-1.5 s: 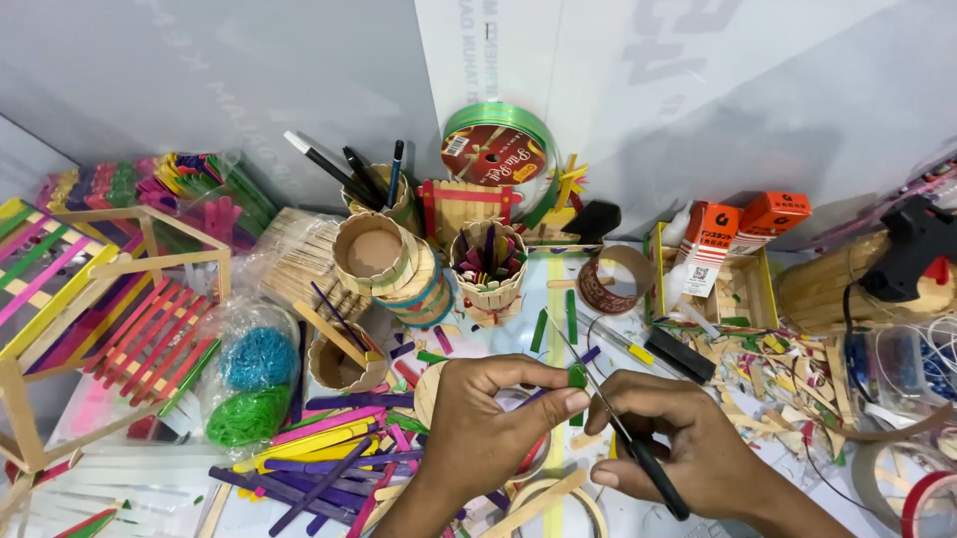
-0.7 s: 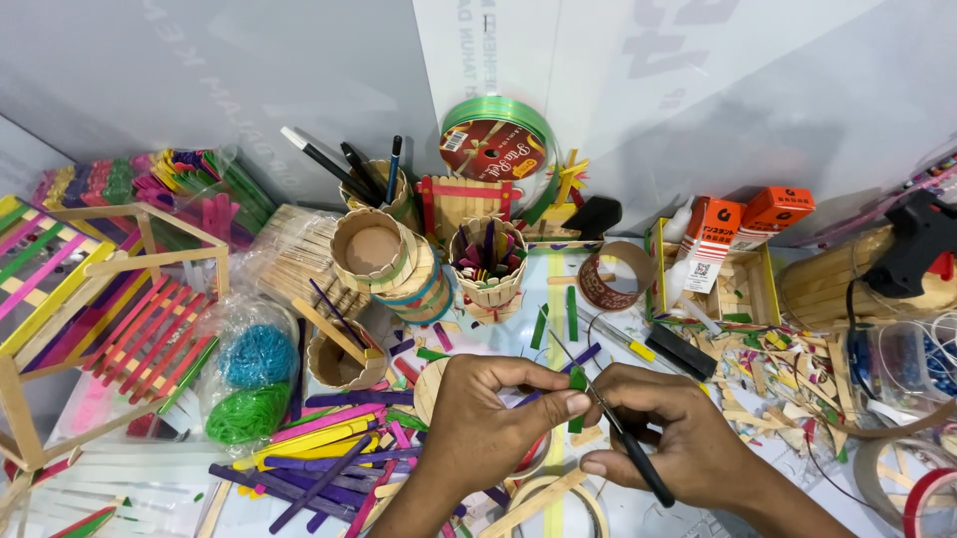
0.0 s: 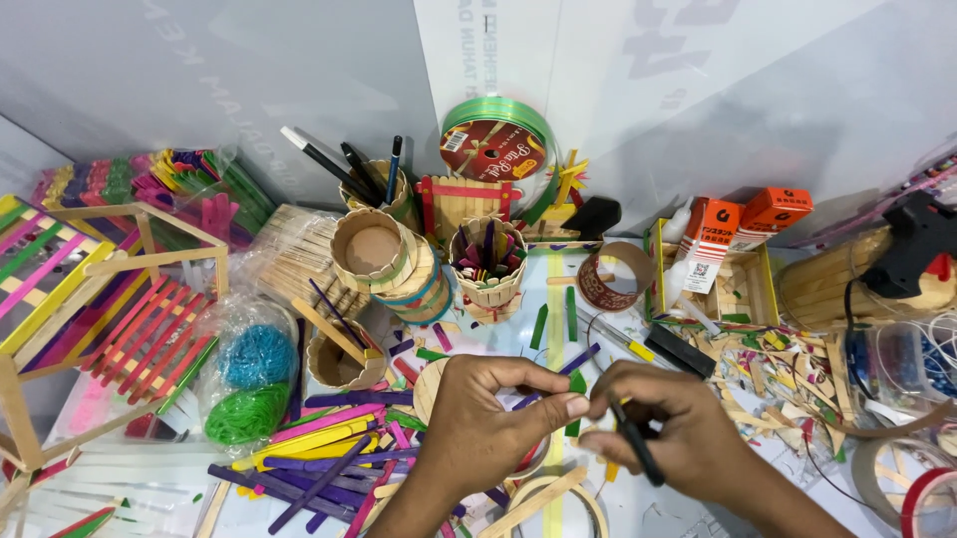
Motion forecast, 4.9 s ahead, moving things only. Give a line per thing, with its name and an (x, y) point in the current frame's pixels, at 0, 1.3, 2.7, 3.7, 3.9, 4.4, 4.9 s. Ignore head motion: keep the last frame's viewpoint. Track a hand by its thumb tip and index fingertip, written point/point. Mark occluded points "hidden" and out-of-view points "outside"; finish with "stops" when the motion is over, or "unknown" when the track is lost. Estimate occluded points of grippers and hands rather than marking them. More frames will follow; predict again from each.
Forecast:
black-handled scissors: (625, 423) (660, 340) (600, 420) (597, 415) (597, 411) (617, 346) (634, 302)
pointed green craft stick piece: (576, 399) (566, 345) (531, 342) (530, 340) (532, 343) (540, 346) (577, 351)
pointed green craft stick piece: (576, 402) (565, 360) (524, 355) (518, 351) (519, 355) (532, 362) (561, 375)
left hand: (586, 401)/(576, 392) (567, 364)/(569, 355) (526, 344)/(527, 350) (525, 343)/(530, 347) (529, 345)/(532, 352) (536, 349)/(541, 352) (562, 362)/(581, 370)
right hand: (581, 446)/(590, 422) (601, 356)/(625, 344) (567, 455)/(570, 433) (559, 444)/(581, 433) (557, 442)/(582, 430) (573, 370)/(579, 364) (592, 329)/(594, 326)

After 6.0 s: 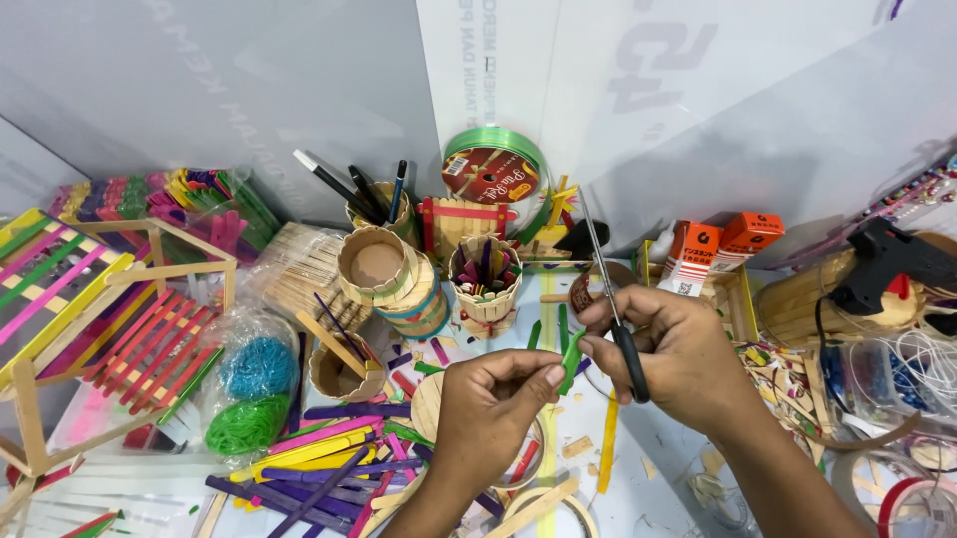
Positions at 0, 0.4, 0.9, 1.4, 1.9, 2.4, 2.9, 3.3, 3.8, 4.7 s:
black-handled scissors: (618, 317) (624, 314) (663, 298) (622, 335) (571, 443) (572, 442) (577, 452) stops
pointed green craft stick piece: (570, 363) (574, 353) (601, 332) (562, 368) (462, 318) (495, 321) (497, 321) (497, 323) (524, 333) (551, 347)
pointed green craft stick piece: (570, 360) (528, 337) stops
green craft stick piece: (564, 323) (564, 323) (564, 323) (564, 323) (564, 323) (564, 323) (564, 323) (548, 321) (573, 302) (555, 335)
left hand: (561, 372)/(565, 362) (545, 360)/(548, 344) (514, 344)/(525, 320) (571, 388)/(573, 374) (465, 331)/(478, 328) (498, 340)/(497, 327) (503, 340)/(505, 331) (500, 341)/(506, 336) (524, 352)/(518, 334) (551, 366)/(551, 344)
right hand: (581, 346)/(584, 329) (587, 341)/(589, 325) (621, 321)/(627, 308) (583, 368)/(586, 348) (585, 475)/(593, 446) (609, 471)/(571, 428) (572, 343)/(578, 339) (563, 329)/(561, 329) (583, 306)/(583, 305) (561, 352)/(557, 353)

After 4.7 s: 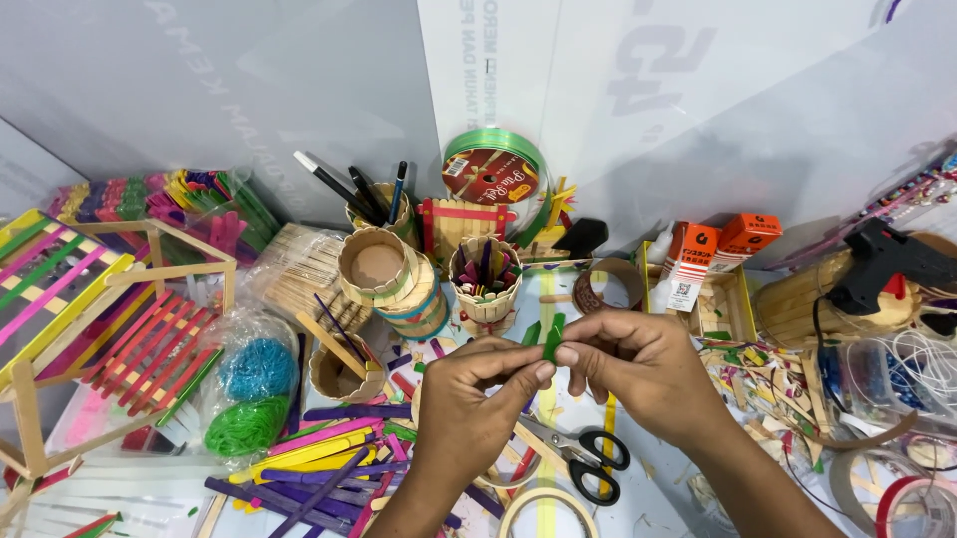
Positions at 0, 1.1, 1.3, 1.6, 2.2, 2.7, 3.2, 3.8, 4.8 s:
pointed green craft stick piece: (550, 348) (569, 352) (581, 331) (570, 353) (560, 365) hidden hidden (571, 360) (575, 415)
green craft stick piece: (555, 336) (584, 323) (591, 313) (572, 348) (560, 365) hidden hidden (573, 359) (577, 414)
left hand: (550, 367)/(550, 345) (559, 374)/(558, 355) (522, 356)/(521, 340) (556, 370)/(553, 342) (568, 374)/(559, 351) (564, 377)/(571, 355) (565, 373)/(569, 353) (568, 375)/(567, 341) (576, 386)/(586, 393)
right hand: (560, 353)/(556, 354) (582, 340)/(581, 351) (589, 330)/(589, 333) (571, 364)/(574, 364) (567, 375)/(563, 377) (569, 375)/(565, 374) (570, 375)/(572, 383) (565, 377)/(565, 381) (570, 429)/(596, 444)

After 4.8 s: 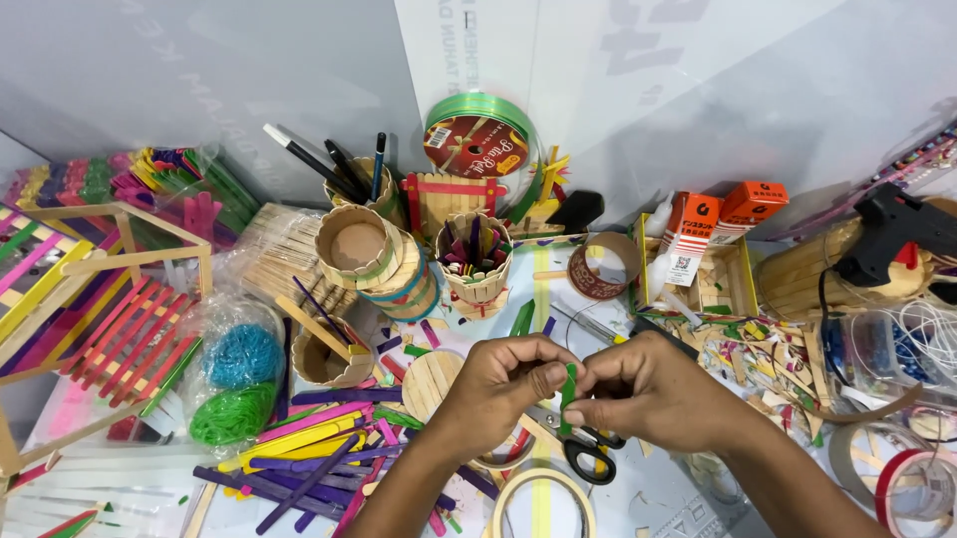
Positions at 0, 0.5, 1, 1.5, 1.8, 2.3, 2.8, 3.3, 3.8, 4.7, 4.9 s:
pointed green craft stick piece: (568, 398) (557, 369) (546, 340) (558, 353) (559, 351) (557, 348) (541, 345) (540, 346) (555, 340) (525, 322) (522, 320)
green craft stick piece: (568, 400) (557, 370) (546, 340) (558, 353) (559, 351) (557, 348) (541, 345) (540, 346) (555, 340) (525, 319) (522, 317)
left hand: (569, 369)/(580, 375) (569, 353)/(560, 348) (557, 350)/(546, 348) (549, 344)/(557, 335) (552, 344)/(559, 333) (562, 351)/(560, 338) (536, 336)/(539, 321) (536, 339)/(538, 320) (565, 357)/(554, 344) (530, 341)/(526, 328) (528, 341)/(527, 324)
right hand: (564, 412)/(590, 427) (564, 384)/(557, 379) (554, 366)/(559, 367) (556, 370)/(563, 369) (556, 367)/(566, 367) (564, 366)/(570, 362) (577, 367)/(559, 351) (561, 386)/(554, 358) (564, 371)/(561, 370) (604, 443)/(581, 421) (612, 449)/(579, 419)

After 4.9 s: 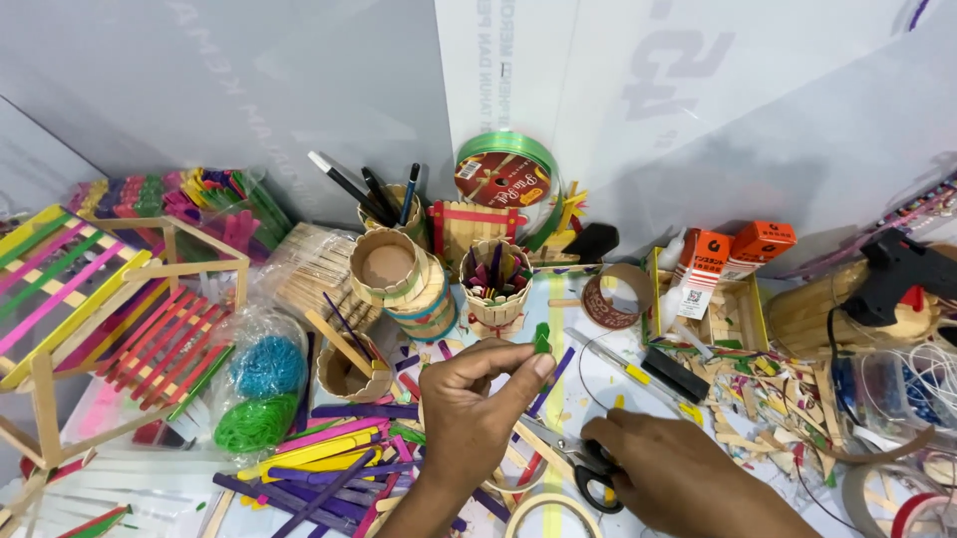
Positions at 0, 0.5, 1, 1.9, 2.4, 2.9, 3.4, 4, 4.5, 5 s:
black-handled scissors: (577, 457) (592, 455) (631, 435) (601, 410) (598, 402) (609, 399) (610, 372) (652, 317) (622, 328) (648, 406)
pointed green craft stick piece: (541, 342) (539, 341) (561, 368) (570, 380) (568, 379) (567, 380) (590, 403) (566, 354) (535, 351) (539, 354)
green craft stick piece: (541, 339) (539, 338) (561, 368) (570, 380) (568, 379) (567, 380) (590, 403) (566, 354) (535, 351) (539, 354)
left hand: (547, 362)/(546, 346) (543, 360)/(541, 350) (566, 379)/(563, 363) (579, 387)/(574, 378) (576, 385)/(573, 378) (573, 388)/(569, 378) (597, 415)/(597, 409) (562, 369)/(561, 351) (534, 357)/(544, 353) (538, 357)/(545, 361)
right hand: (623, 477)/(590, 446) (608, 485)/(590, 463) (618, 473)/(604, 403) (597, 458)/(588, 390) (596, 450)/(586, 386) (597, 437)/(595, 384) (606, 402)/(599, 360) (603, 352)/(637, 303) (582, 365)/(602, 315) (642, 448)/(625, 402)

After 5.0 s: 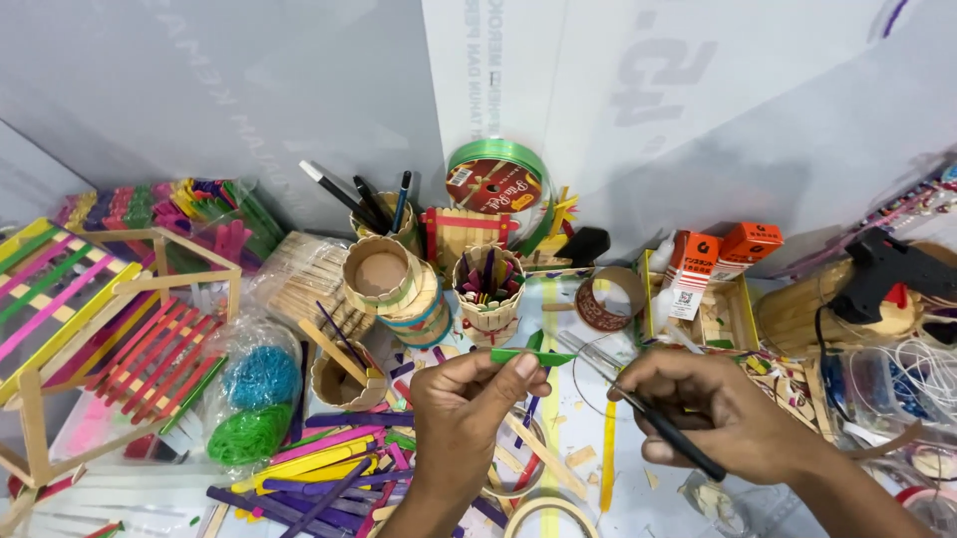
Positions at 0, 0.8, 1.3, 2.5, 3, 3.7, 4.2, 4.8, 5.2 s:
black-handled scissors: (640, 407) (633, 404) (627, 400) (622, 440) (626, 447) stops
pointed green craft stick piece: (532, 357) (538, 361) (534, 358) (531, 357) (544, 368) (539, 360) (532, 348) (577, 316) (546, 333)
green craft stick piece: (532, 357) (538, 361) (534, 358) (531, 357) (547, 368) (573, 353) (597, 328) (591, 307) (552, 335)
left hand: (531, 360)/(539, 364) (539, 366)/(548, 372) (535, 362)/(544, 364) (534, 361)/(539, 365) (552, 366)/(543, 394) (546, 373)/(537, 344) (531, 358)/(533, 344) (479, 340)/(488, 355) (325, 354)/(368, 344)
right hand: (636, 449)/(618, 403) (632, 445)/(611, 400) (627, 442)/(605, 397) (648, 453)/(626, 430) (567, 379)/(564, 358) (584, 376)/(580, 352) (614, 346)/(615, 339) (608, 320)/(608, 318) (568, 344)/(561, 325)

